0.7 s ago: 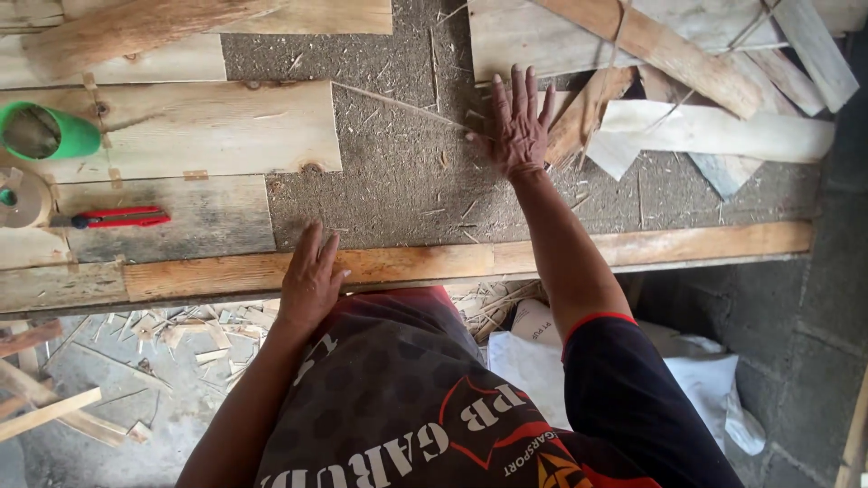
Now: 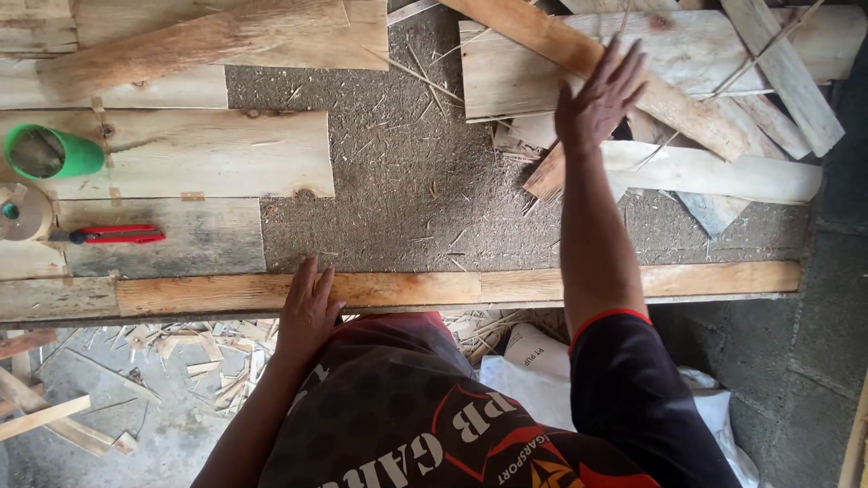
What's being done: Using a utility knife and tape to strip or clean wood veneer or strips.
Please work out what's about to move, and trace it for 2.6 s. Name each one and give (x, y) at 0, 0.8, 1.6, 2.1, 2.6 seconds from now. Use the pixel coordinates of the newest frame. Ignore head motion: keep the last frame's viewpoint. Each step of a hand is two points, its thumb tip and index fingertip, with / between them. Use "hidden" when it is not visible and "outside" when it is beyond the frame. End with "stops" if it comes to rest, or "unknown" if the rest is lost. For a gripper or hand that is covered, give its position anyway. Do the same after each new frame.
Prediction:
left hand: (341, 303)/(328, 267) (312, 293)/(311, 287) (272, 370)/(268, 357) outside outside
right hand: (561, 77)/(624, 31) (545, 116)/(556, 81) (499, 202)/(493, 205) unknown

